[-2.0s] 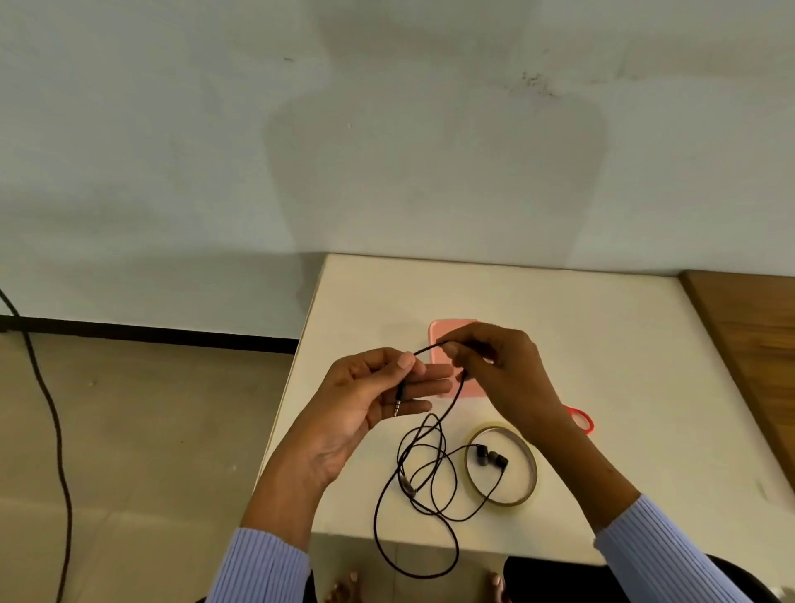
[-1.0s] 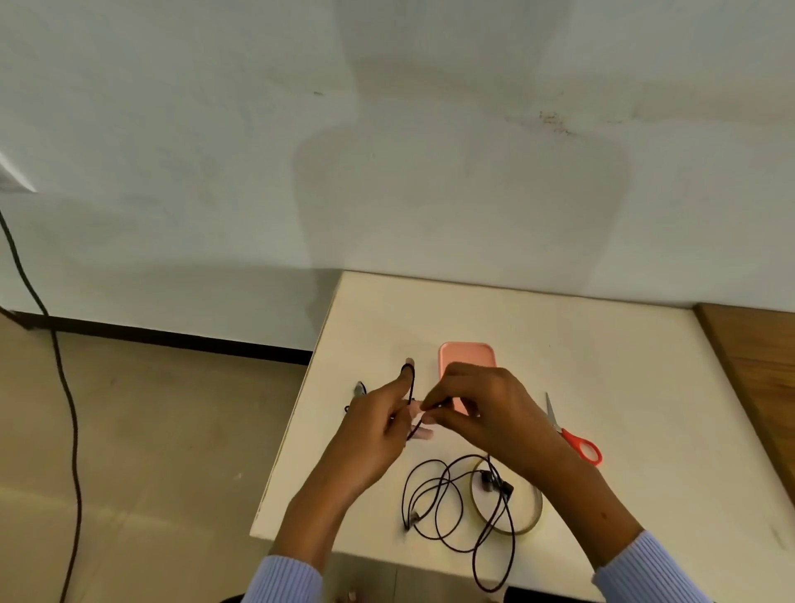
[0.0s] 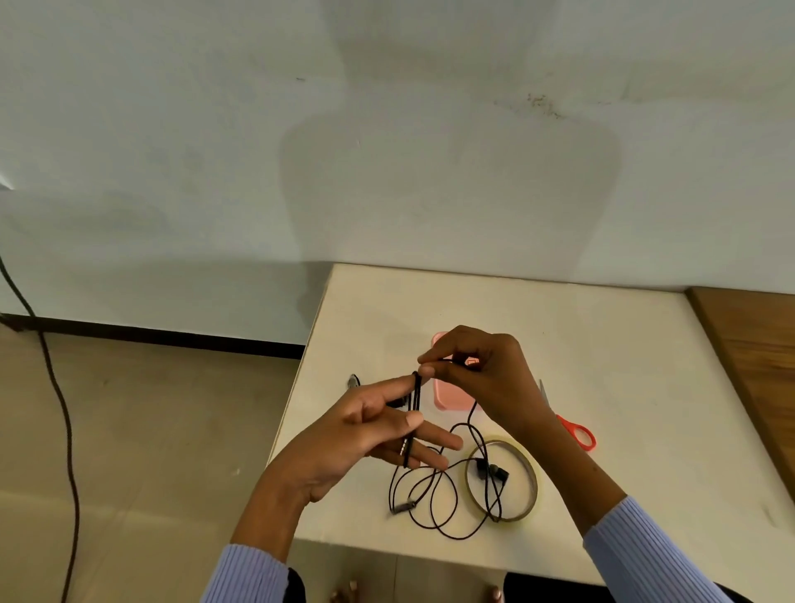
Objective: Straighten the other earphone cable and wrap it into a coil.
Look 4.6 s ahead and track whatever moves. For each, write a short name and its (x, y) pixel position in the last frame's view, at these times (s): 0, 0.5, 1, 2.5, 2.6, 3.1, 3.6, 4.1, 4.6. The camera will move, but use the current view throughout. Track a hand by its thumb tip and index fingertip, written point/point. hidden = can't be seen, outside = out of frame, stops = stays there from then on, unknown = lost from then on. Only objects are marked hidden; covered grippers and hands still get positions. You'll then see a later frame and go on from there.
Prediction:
black wired earphones: (429, 460) (413, 429) (367, 375) (397, 380) (390, 375) (380, 365) (413, 414) (417, 426) (400, 391)
left hand: (424, 412)/(442, 368) (423, 417)/(447, 378) (361, 347)/(336, 311) (401, 370)/(396, 335) (395, 364)/(384, 331) (391, 371)/(379, 326) (423, 413)/(434, 380) (428, 426)/(447, 385) (406, 381)/(408, 349)
right hand: (422, 365)/(420, 359) (422, 356)/(420, 359) (374, 417)/(369, 407) (415, 405)/(396, 409) (406, 405)/(394, 414) (399, 402)/(388, 391) (428, 368)/(418, 361) (430, 368)/(420, 365) (424, 410)/(399, 415)

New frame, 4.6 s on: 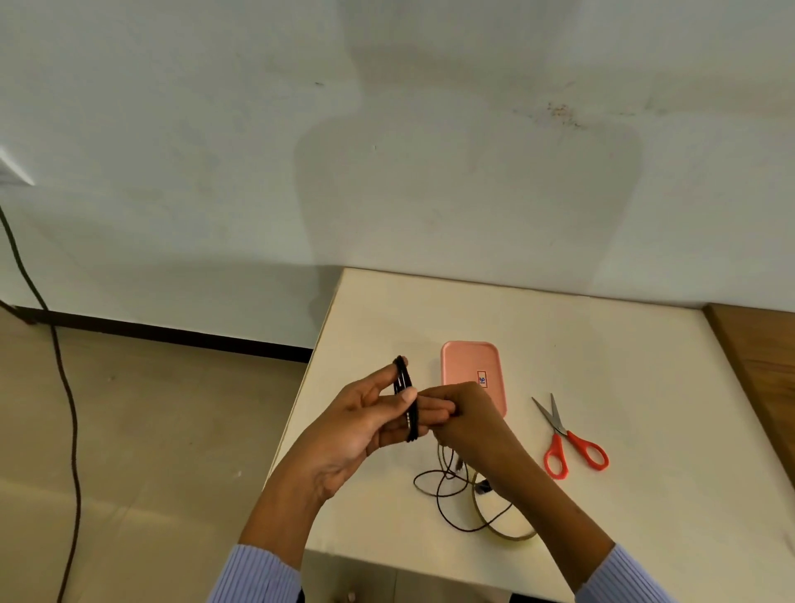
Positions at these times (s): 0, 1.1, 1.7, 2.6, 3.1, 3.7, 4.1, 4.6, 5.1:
black wired earphones: (409, 400) (412, 423) (421, 438) (382, 414) (408, 436) (404, 403) (407, 404) (413, 388) (427, 389)
left hand: (416, 391)/(418, 357) (425, 417)/(441, 393) (427, 428)/(456, 391) (396, 413)/(402, 408) (420, 436)/(442, 403) (406, 394)/(431, 369) (409, 395)/(431, 372) (397, 382)/(406, 380) (407, 381)/(424, 390)
right hand: (433, 420)/(407, 425) (422, 397)/(418, 389) (441, 368)/(432, 364) (403, 428)/(393, 426) (431, 389)/(422, 381) (418, 396)/(402, 394) (411, 405)/(399, 402) (438, 376)/(434, 362) (450, 373)/(449, 354)

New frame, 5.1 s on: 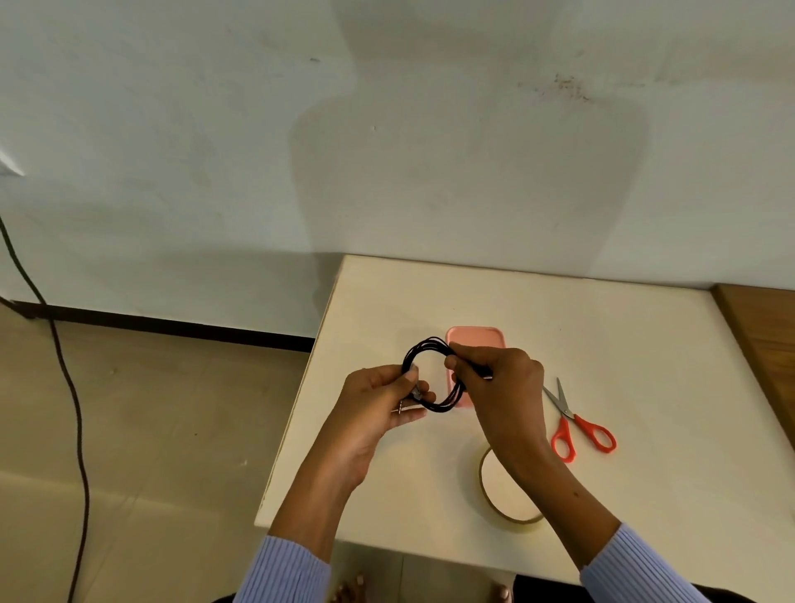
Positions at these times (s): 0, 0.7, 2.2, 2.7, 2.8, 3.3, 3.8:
black wired earphones: (432, 374) (418, 386) (417, 373) (430, 352) (429, 351) (420, 361) (434, 371)
left hand: (412, 367)/(429, 376) (417, 376)/(430, 376) (413, 354)/(443, 361) (433, 356)/(455, 351) (432, 353)/(452, 348) (422, 355)/(439, 349) (429, 361)/(447, 355)
right hand: (456, 358)/(454, 339) (427, 374)/(416, 362) (415, 386)/(408, 365) (442, 358)/(428, 341) (441, 361)/(427, 344) (432, 357)/(416, 348) (441, 362)/(427, 355)

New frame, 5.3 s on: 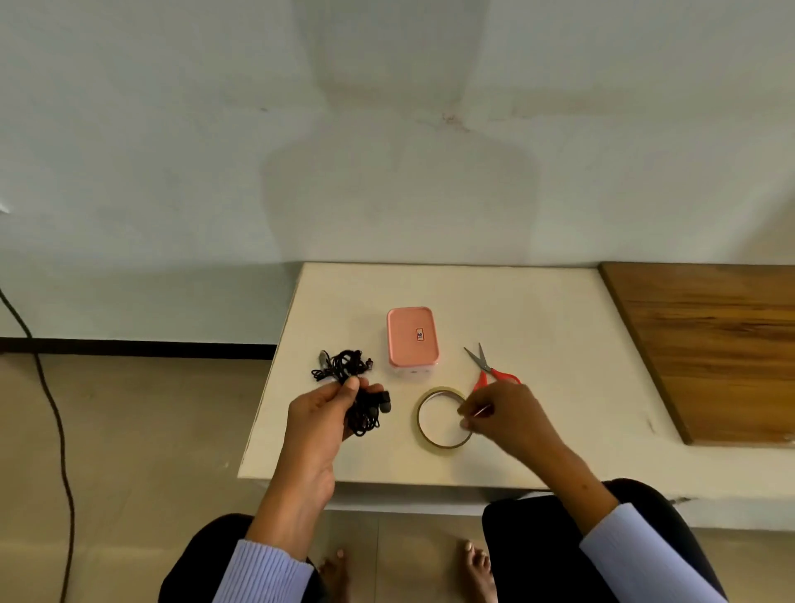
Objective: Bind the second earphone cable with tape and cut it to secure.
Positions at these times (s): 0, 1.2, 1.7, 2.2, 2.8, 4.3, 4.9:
black wired earphones: (360, 399) (376, 402) (380, 403) (405, 419) (407, 421) (430, 376) (387, 364)
roll of clear tape: (443, 419) (412, 399) (420, 402) (431, 407) (427, 400) hidden (421, 373)
left hand: (358, 381)/(373, 383) (374, 381)/(388, 385) (379, 381)/(397, 391) (412, 401)/(427, 411) (413, 404)/(428, 410) (431, 360)/(450, 368) (384, 345)/(405, 346)
right hand: (460, 421)/(458, 412) (412, 443)/(412, 422) (440, 370)/(440, 364) (422, 362)/(430, 367) (427, 363)/(427, 372) (445, 353)/(441, 362) (434, 361)/(438, 340)

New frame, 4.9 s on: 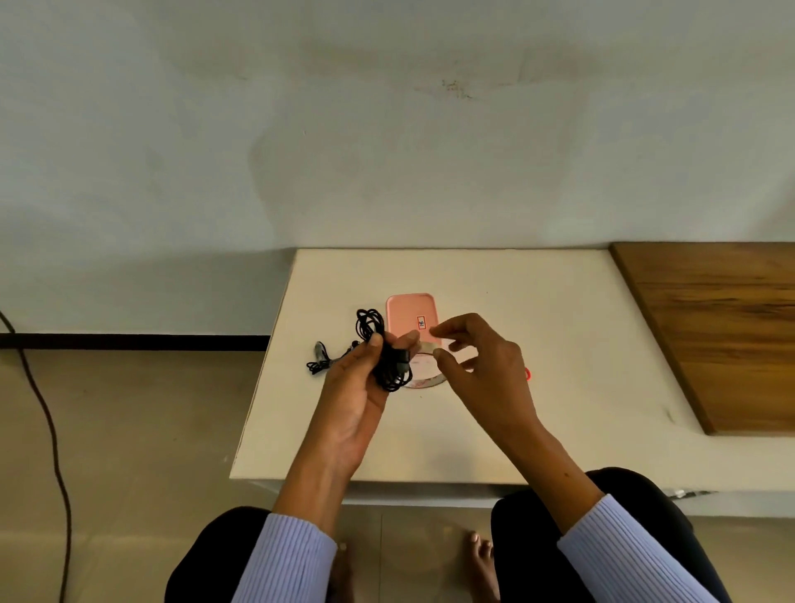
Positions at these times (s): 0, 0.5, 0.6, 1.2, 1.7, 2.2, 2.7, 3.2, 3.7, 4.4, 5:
black wired earphones: (385, 356) (384, 354) (384, 353) (409, 361) (416, 359) (437, 366) (401, 371) (385, 369) (384, 369) (377, 363) (355, 362)
roll of clear tape: (422, 366) (443, 379) (444, 382) (457, 392) (463, 395) (493, 404) (468, 412) (453, 411) (456, 407) (444, 397) (416, 408)
red-handled scissors: (527, 374) (527, 374) (527, 374) (527, 374) (527, 374) (520, 367) (517, 404) (497, 432) (485, 504) (451, 447) (499, 392)
left hand: (382, 335)/(405, 336) (383, 334)/(406, 338) (387, 334)/(410, 338) (408, 339)/(440, 346) (413, 341)/(443, 346) (451, 352)/(457, 353) (405, 351)/(433, 355) (383, 348)/(416, 353) (381, 346)/(412, 352) (374, 345)/(394, 347) (363, 344)/(373, 343)
right hand: (437, 351)/(440, 329) (430, 367)/(431, 357) (431, 372)/(432, 361) (455, 396)/(467, 372) (465, 396)/(462, 369) (493, 379)/(500, 374) (494, 395)/(501, 390) (472, 423)/(458, 405) (462, 416)/(400, 440) (425, 397)/(408, 425) (490, 390)/(501, 401)

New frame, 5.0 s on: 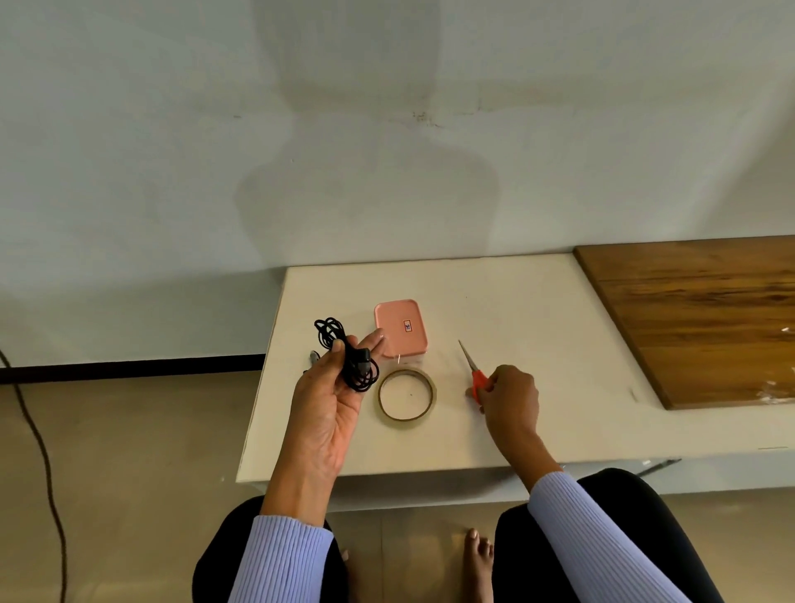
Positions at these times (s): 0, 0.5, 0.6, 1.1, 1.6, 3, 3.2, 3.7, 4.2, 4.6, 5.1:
black wired earphones: (350, 357) (355, 357) (356, 356) (360, 358) (367, 361) (345, 363) (345, 362) (367, 362) (380, 363) (389, 368) (394, 366)
roll of clear tape: (406, 397) (406, 397) (406, 397) (451, 370) (439, 336) stops
red-handled scissors: (477, 375) (483, 342) stops
left hand: (357, 339)/(365, 340) (351, 341)/(367, 342) (353, 341)/(368, 339) (358, 343)/(376, 345) (367, 347)/(387, 347) (342, 349)/(355, 349) (342, 349)/(356, 351) (363, 348)/(385, 354) (378, 356)/(392, 367) (391, 369)/(407, 369) (384, 346)/(405, 367)
right hand: (474, 383)/(483, 392) (466, 366)/(474, 368) (429, 379)/(448, 380) (473, 366)/(480, 368) (433, 327)/(409, 355) (424, 358)/(399, 362) (424, 333)/(400, 363) (400, 357)/(403, 361) (382, 360)/(379, 363) (388, 365)/(390, 371) (391, 359)/(391, 362)

